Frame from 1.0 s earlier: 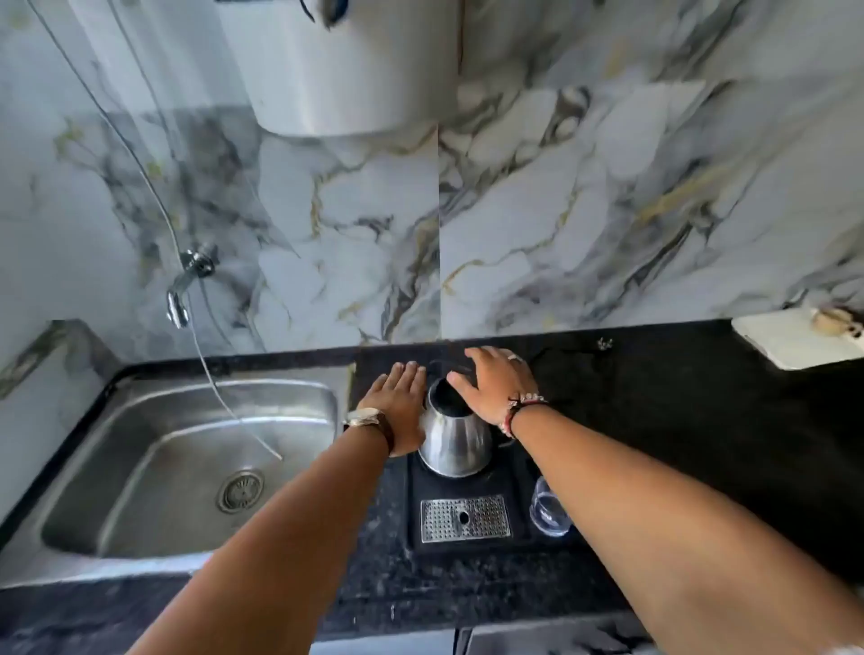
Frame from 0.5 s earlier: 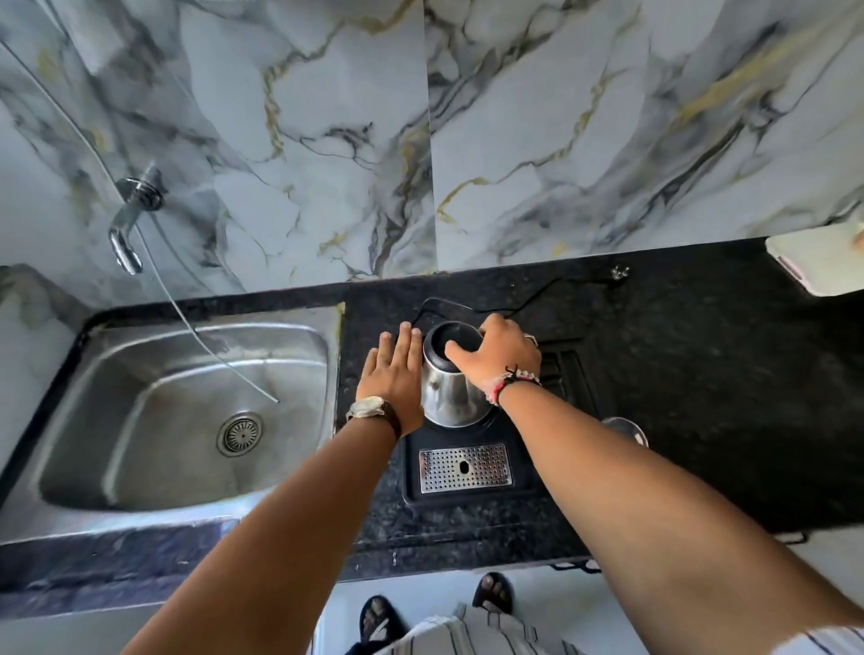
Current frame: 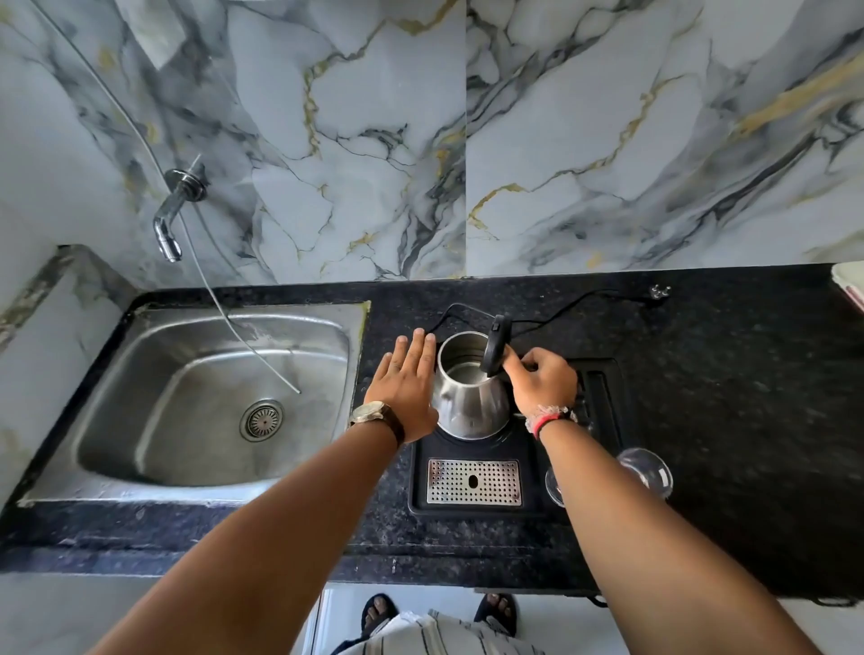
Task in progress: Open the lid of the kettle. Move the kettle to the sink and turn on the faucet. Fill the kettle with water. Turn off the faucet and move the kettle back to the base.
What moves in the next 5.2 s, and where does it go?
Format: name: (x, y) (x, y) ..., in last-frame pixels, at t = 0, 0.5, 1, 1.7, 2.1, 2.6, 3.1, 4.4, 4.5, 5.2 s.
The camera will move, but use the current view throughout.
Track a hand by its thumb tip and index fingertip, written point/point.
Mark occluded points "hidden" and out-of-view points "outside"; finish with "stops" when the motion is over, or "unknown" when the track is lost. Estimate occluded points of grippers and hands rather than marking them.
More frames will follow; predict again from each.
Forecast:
steel kettle with black hinged lid: (471, 392) (409, 375) (204, 345) (192, 310) (191, 308) (206, 314) (205, 313) (200, 317) (199, 317) (198, 327)
chrome faucet: (166, 232) (166, 232) (166, 232) (181, 230) (185, 234) (194, 242) (194, 242) (172, 234) (176, 235) (167, 234)
left hand: (429, 409)/(430, 336) (378, 384)/(366, 312) (172, 352)/(175, 292) (180, 244)/(165, 257) (171, 251)/(173, 257) (188, 319)/(182, 272) (190, 317)/(177, 269) (161, 241)/(171, 251) (171, 244)/(173, 248) (168, 337)/(166, 283)
right hand: (501, 347)/(523, 382) (450, 327)/(469, 359) (229, 295)/(261, 327) (227, 254)/(248, 292) (227, 253)/(245, 292) (242, 274)/(243, 295) (240, 273)/(242, 294) (237, 279)/(238, 300) (236, 279)/(235, 300) (239, 287)/(237, 310)

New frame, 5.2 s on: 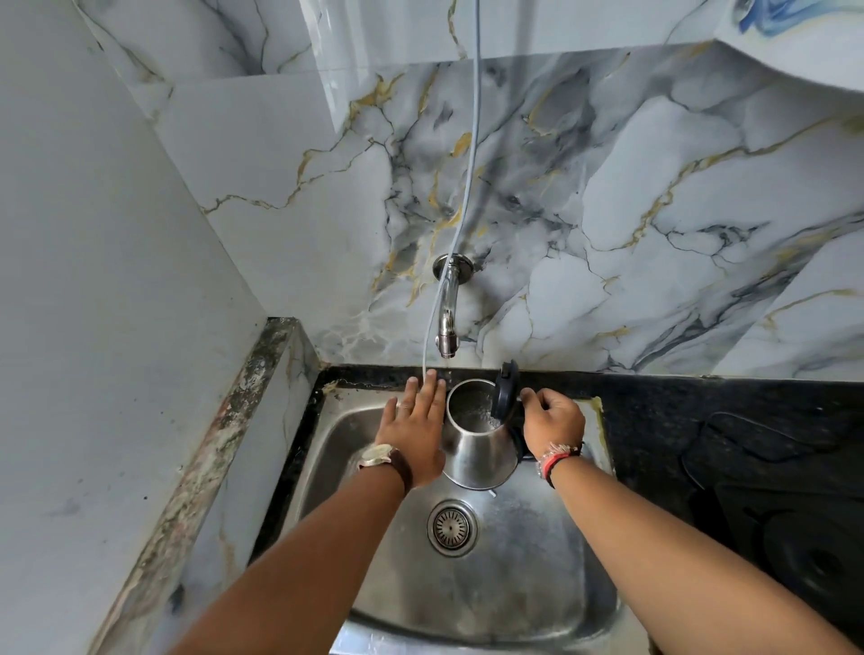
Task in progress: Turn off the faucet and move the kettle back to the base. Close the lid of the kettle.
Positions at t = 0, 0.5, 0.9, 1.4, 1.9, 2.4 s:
steel kettle with black hinged lid: (478, 439) (697, 511) outside outside outside outside
left hand: (438, 447)/(438, 381) (644, 507)/(638, 426) (861, 574)/(835, 478) (847, 587)/(850, 491) outside/(849, 490) outside
right hand: (525, 392)/(534, 422) (778, 455)/(788, 498) outside outside outside outside

